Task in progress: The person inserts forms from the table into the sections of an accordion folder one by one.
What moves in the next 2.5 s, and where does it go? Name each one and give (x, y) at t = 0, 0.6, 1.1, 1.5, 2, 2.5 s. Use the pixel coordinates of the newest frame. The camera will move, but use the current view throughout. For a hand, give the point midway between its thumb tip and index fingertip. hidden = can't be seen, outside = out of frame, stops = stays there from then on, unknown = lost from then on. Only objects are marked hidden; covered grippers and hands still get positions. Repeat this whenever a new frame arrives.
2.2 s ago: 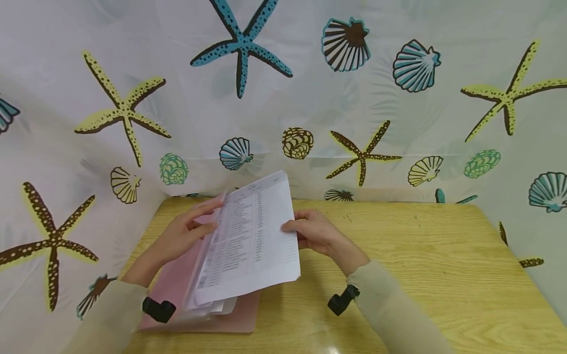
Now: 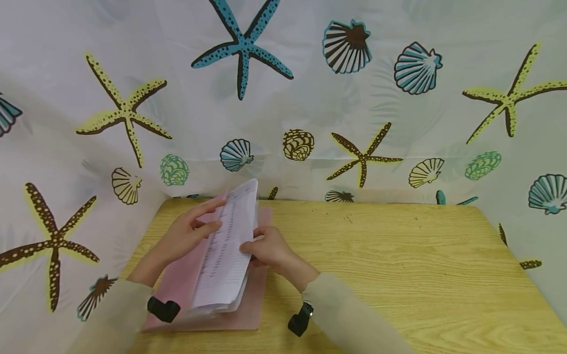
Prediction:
pink accordion folder: (190, 271) (191, 271) (191, 270) (192, 272) (197, 270) (211, 262)
left hand: (215, 209) (214, 209) (215, 209) (216, 209) (220, 213) (238, 221)
right hand: (232, 238) (233, 232) (228, 237) (225, 236) (230, 235) (270, 216)

